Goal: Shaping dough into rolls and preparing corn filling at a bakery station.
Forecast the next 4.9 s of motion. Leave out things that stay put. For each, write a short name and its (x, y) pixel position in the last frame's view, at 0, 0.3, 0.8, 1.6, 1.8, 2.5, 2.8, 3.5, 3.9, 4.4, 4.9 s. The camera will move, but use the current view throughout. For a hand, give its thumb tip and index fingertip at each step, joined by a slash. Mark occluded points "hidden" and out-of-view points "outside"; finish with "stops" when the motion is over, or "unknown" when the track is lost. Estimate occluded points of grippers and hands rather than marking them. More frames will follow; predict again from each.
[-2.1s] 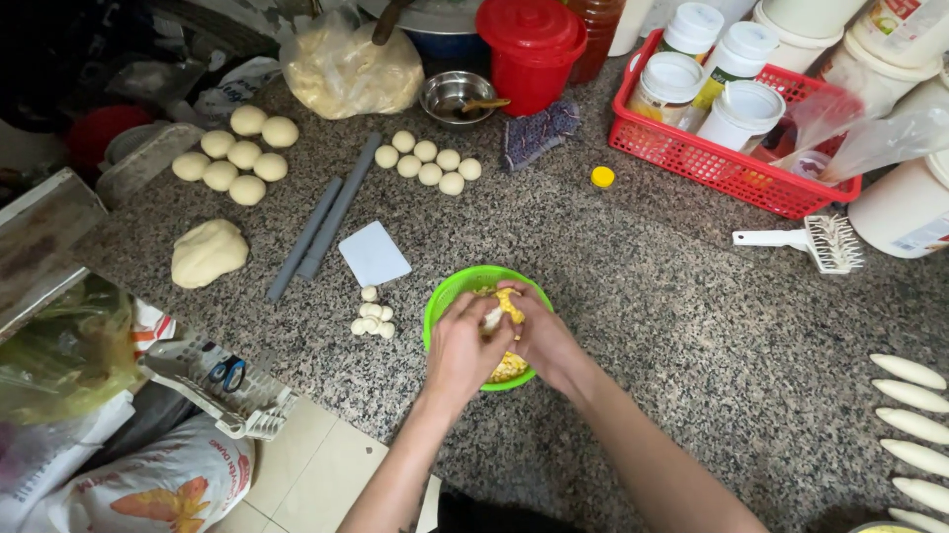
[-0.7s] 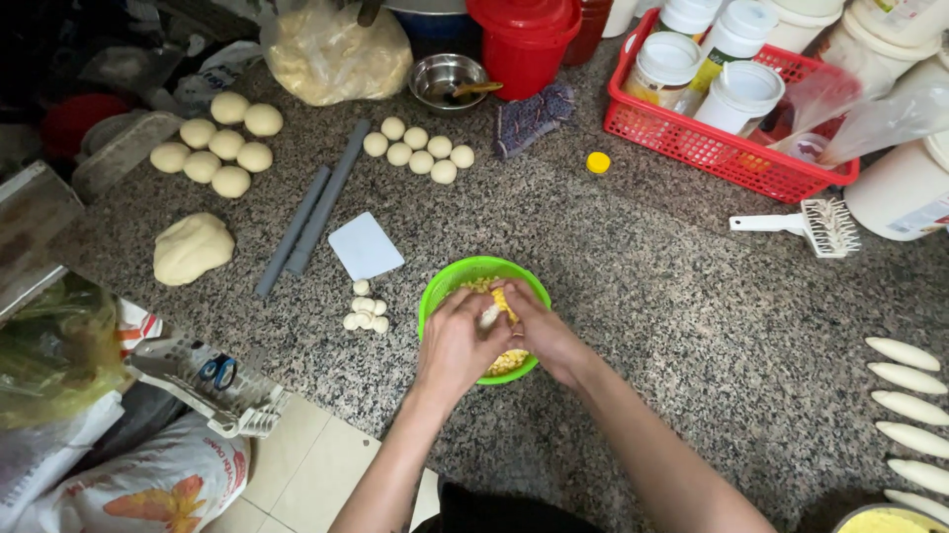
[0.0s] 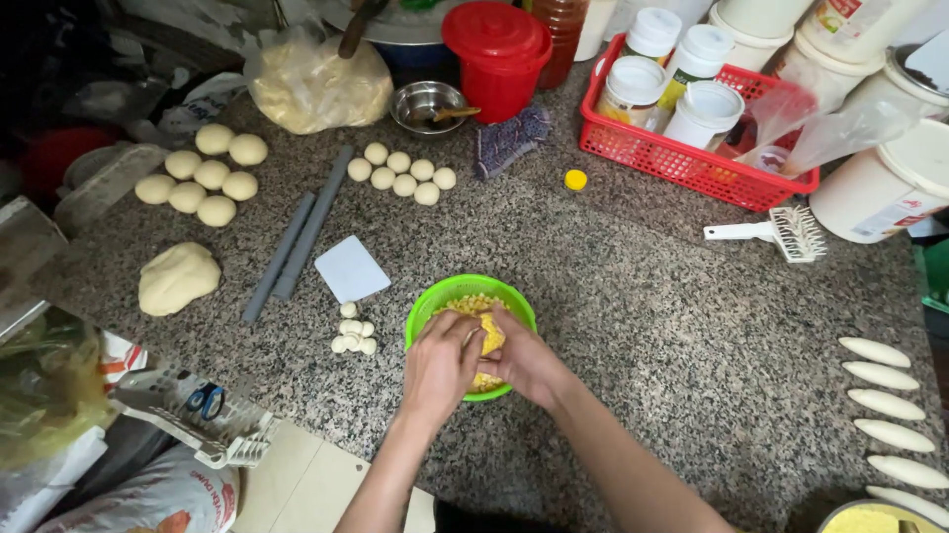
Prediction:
piece of corn cob: (491, 333) (511, 326) (506, 341) (475, 342) (475, 334) (475, 344) stops
green plastic colander of corn kernels: (472, 336) (472, 336) (473, 371) (467, 395) stops
left hand: (476, 335)/(473, 323) (451, 349)/(457, 332) (472, 432)/(473, 419) (483, 377)/(470, 361) (483, 370)/(470, 348) (475, 383)/(464, 363) (472, 390)/(462, 379) (467, 389)/(460, 376) (477, 391)/(465, 386) (474, 384)/(472, 373) (479, 390)/(470, 387)
right hand: (496, 305)/(466, 314) (534, 304)/(497, 308) (526, 338)/(501, 321) (491, 321)/(464, 308) (490, 314)/(463, 302) (489, 326)/(469, 306) (480, 336)/(456, 318) (491, 338)/(469, 316) (477, 343)/(459, 320) (493, 335)/(476, 312) (487, 344)/(467, 320)

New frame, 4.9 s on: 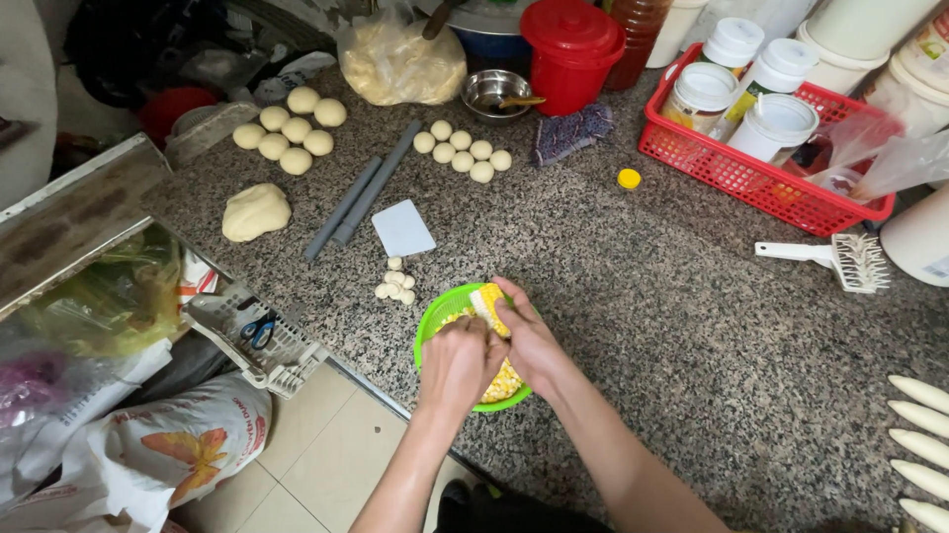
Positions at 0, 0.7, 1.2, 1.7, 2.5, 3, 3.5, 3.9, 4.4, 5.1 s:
piece of corn cob: (491, 309) (497, 310) (495, 310) (497, 309) (505, 316) (506, 334) stops
left hand: (488, 341)/(481, 339) (498, 334)/(483, 345) (498, 334)/(486, 340) (498, 339)/(489, 328) (504, 343)/(499, 317) (502, 352)/(491, 342) (493, 343)/(494, 328) (506, 353)/(501, 333) (503, 350)/(500, 332) (497, 346)/(498, 331)
right hand: (503, 303)/(490, 281) (505, 304)/(499, 277) (502, 307)/(497, 278) (507, 304)/(505, 278) (509, 295)/(505, 289) (495, 309)/(485, 307) (511, 300)/(488, 310) (510, 299)/(492, 313) (517, 295)/(490, 318) (516, 297)/(484, 324)

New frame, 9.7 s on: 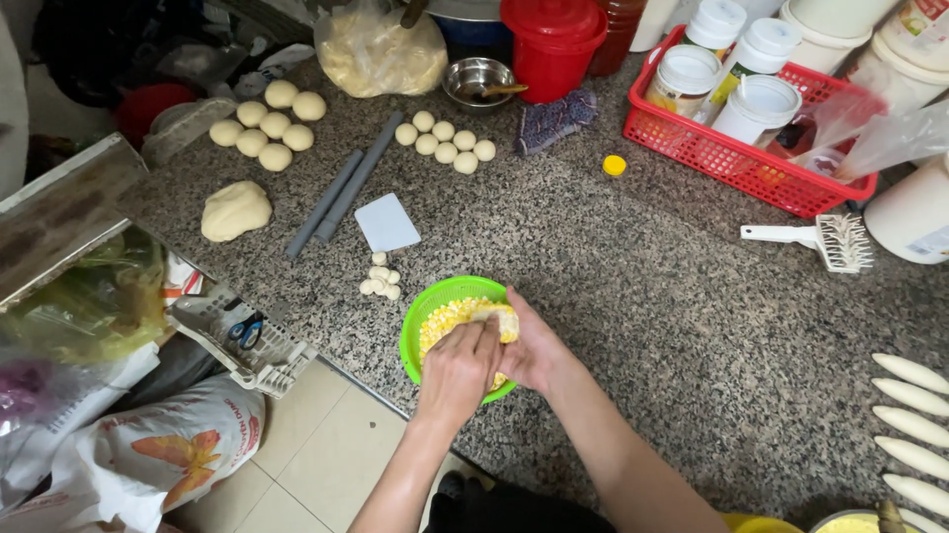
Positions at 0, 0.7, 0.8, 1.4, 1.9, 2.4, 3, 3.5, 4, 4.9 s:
left hand: (495, 344)/(491, 317) (488, 315)/(486, 307) (493, 318)/(487, 310) (482, 324)/(478, 318) (480, 321)/(478, 321) (491, 326)/(482, 329) (480, 323)/(479, 319) (478, 325)/(477, 322) (491, 334)/(486, 329) (487, 329)/(486, 318)
right hand: (512, 290)/(476, 308) (516, 297)/(492, 287) (516, 297)/(493, 287) (498, 308)/(488, 297) (496, 308)/(484, 297) (493, 307)/(484, 293) (500, 304)/(488, 295) (499, 307)/(487, 299) (507, 303)/(491, 291) (519, 291)/(489, 290)

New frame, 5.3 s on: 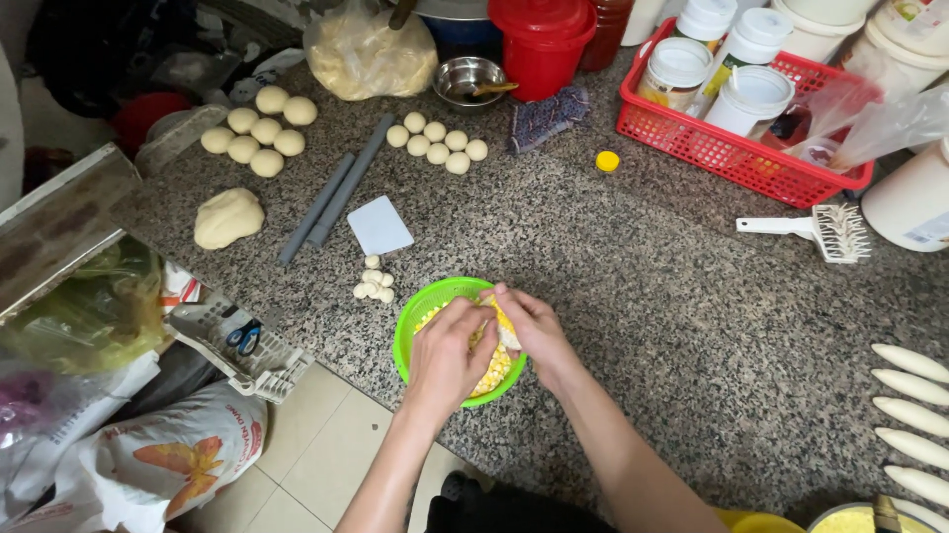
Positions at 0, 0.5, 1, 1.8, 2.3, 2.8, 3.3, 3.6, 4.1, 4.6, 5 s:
piece of corn cob: (501, 324) (502, 328) (499, 331) (497, 319) (488, 316) (489, 317) (487, 319) (493, 315) stops
left hand: (496, 329)/(492, 315) (489, 321)/(484, 312) (487, 327)/(483, 308) (471, 336)/(462, 331) (480, 324)/(476, 326) (471, 318)/(479, 313) (468, 324)/(468, 322) (476, 325)/(472, 312) (486, 329)/(471, 336) (487, 308)/(473, 322) (479, 308)/(476, 319)
right hand: (500, 291)/(483, 302) (495, 294)/(479, 296) (492, 303)/(481, 303) (505, 292)/(490, 285) (489, 297)/(479, 285) stops

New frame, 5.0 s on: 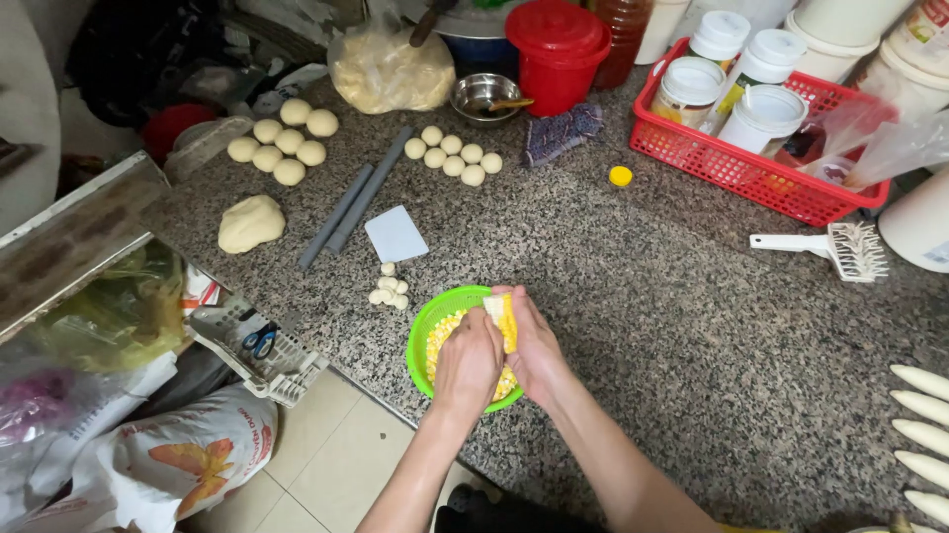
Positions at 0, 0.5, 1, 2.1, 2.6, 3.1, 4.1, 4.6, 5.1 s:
left hand: (489, 316)/(486, 327) (486, 314)/(478, 329) (489, 318)/(478, 323) (484, 316)/(479, 326) (494, 330)/(484, 340) (486, 331)/(494, 328) (486, 339)/(481, 342) (499, 341)/(489, 348) (494, 341)/(492, 335)
right hand: (523, 292)/(492, 293) (512, 291)/(490, 286) (508, 292)/(487, 289) (507, 295)/(486, 289) (504, 298)/(488, 291) (514, 295)/(492, 287) (497, 301)/(483, 291) (504, 298)/(486, 288) (512, 295)/(492, 285)

